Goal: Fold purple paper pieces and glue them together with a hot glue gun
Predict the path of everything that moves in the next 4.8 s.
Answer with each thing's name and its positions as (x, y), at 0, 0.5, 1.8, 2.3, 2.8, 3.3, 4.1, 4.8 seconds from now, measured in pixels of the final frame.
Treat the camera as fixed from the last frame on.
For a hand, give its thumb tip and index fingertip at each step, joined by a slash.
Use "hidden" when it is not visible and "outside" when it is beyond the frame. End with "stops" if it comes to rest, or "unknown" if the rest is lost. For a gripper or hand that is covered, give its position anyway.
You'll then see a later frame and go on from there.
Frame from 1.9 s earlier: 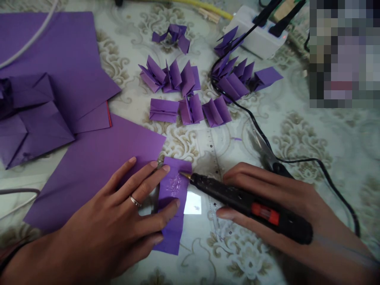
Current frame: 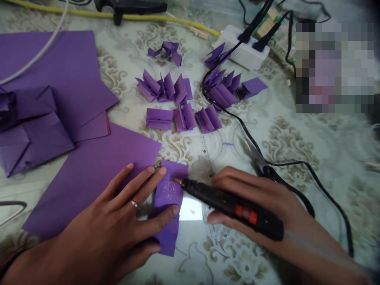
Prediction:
black hot glue gun with orange trigger: (233, 206) (237, 209) (233, 204) (234, 202) (241, 199) (234, 204) (228, 212) (239, 210)
creased purple paper strip: (169, 207) (168, 207) (169, 196) stops
left hand: (161, 245)/(178, 212) (161, 243)/(178, 210) (157, 225)/(165, 208) (157, 224)/(165, 207) (157, 225)/(165, 208) (155, 225)/(163, 209) (154, 228)/(171, 210) (153, 229)/(172, 210)
right hand: (201, 210)/(213, 208) (204, 216)/(216, 213) (205, 209)/(218, 205) (212, 214)/(222, 207) (209, 205)/(221, 202) (207, 209)/(221, 207) (197, 221)/(223, 220) (206, 216)/(227, 221)

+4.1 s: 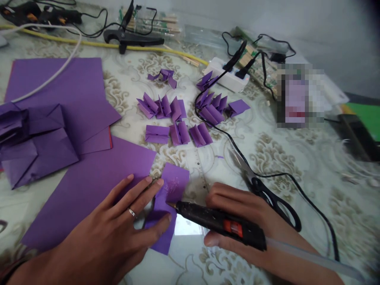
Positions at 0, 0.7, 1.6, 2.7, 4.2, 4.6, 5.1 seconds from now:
black hot glue gun with orange trigger: (221, 223) (230, 221) (230, 222) (229, 217) (233, 206) (227, 211) (231, 214)
right hand: (194, 232)/(217, 231) (201, 227)/(220, 232) (200, 227)/(221, 232) (198, 224)/(213, 226) (204, 207)/(221, 212) (202, 216)/(211, 214) (204, 218)/(213, 215)

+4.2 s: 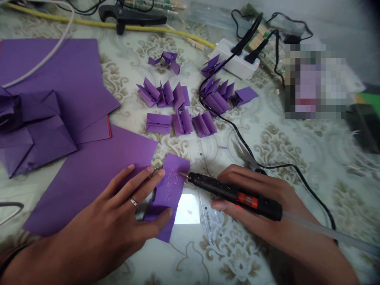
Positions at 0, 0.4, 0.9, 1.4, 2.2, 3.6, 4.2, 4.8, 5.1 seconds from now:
black hot glue gun with orange trigger: (236, 195) (229, 200) (233, 203) (227, 206) (232, 199) (220, 182) (217, 201) (212, 235) (213, 233)
creased purple paper strip: (167, 197) (168, 197) (168, 198) (168, 198) (167, 197) (158, 208) (150, 205) stops
left hand: (146, 227)/(172, 214) (146, 227)/(172, 213) (147, 227)/(173, 213) (148, 227)/(173, 213) (147, 227)/(173, 214) (154, 213)/(162, 184) (146, 211)/(165, 173) (144, 214)/(160, 179) (145, 213)/(160, 180)
right hand: (206, 196)/(223, 201) (204, 204)/(213, 203) (206, 207)/(214, 204) (203, 213)/(212, 207) (205, 203)/(214, 200) (243, 209)/(218, 187) (236, 232)/(213, 216) (220, 243)/(215, 233) (212, 233)/(208, 224)

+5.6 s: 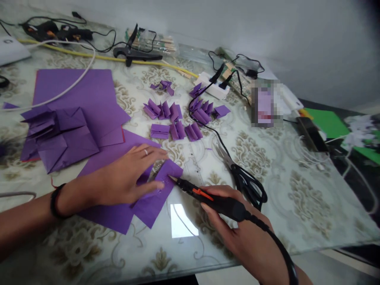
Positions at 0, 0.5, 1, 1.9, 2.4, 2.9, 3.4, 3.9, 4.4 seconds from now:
black hot glue gun with orange trigger: (209, 199) (209, 197) (222, 164) (239, 163) (247, 163) (244, 164) (241, 165) (243, 169) (248, 170)
creased purple paper strip: (158, 194) (160, 197) (159, 177) (167, 173) (200, 184) stops
left hand: (161, 183)/(168, 161) (166, 163)/(167, 166) (172, 149)/(173, 154) (182, 148)/(182, 152) (198, 152)/(198, 158) (196, 151)/(194, 156) stops
right hand: (206, 201)/(205, 194) (211, 199)/(207, 191) (216, 167)/(211, 159) unknown

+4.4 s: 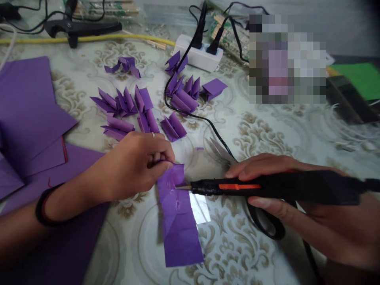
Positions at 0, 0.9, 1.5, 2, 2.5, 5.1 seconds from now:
black hot glue gun with orange trigger: (258, 188) (246, 190) (248, 194) hidden hidden hidden
creased purple paper strip: (179, 214) (178, 218) (177, 218) (172, 215) (183, 166) (179, 209)
right hand: (243, 194)/(236, 178) (238, 194)/(231, 184) (226, 206)/(228, 184) unknown

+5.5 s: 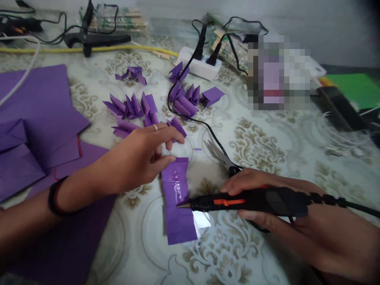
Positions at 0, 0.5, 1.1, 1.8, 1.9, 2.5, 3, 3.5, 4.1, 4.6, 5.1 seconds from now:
black hot glue gun with orange trigger: (243, 202) (245, 200) (243, 193) (247, 197) (247, 197) (246, 198) (246, 197) (247, 195) (248, 192) (246, 189) (246, 185)
left hand: (170, 153)/(181, 146) (157, 226)/(176, 217) (159, 235)/(177, 221) (162, 234)/(178, 221) (162, 234)/(178, 221) (162, 233)/(177, 220) (164, 237)/(172, 226) (171, 264)/(178, 248) (168, 260)/(189, 242) unknown
right hand: (237, 206)/(230, 195) (238, 204)/(227, 198) (235, 200)/(226, 189) (238, 206)/(232, 192) (238, 206)/(230, 192) (233, 204)/(226, 190) (236, 202)/(227, 189) (236, 202)/(227, 188) (237, 197)/(227, 185) (233, 194)/(226, 181) (234, 189)/(227, 178)

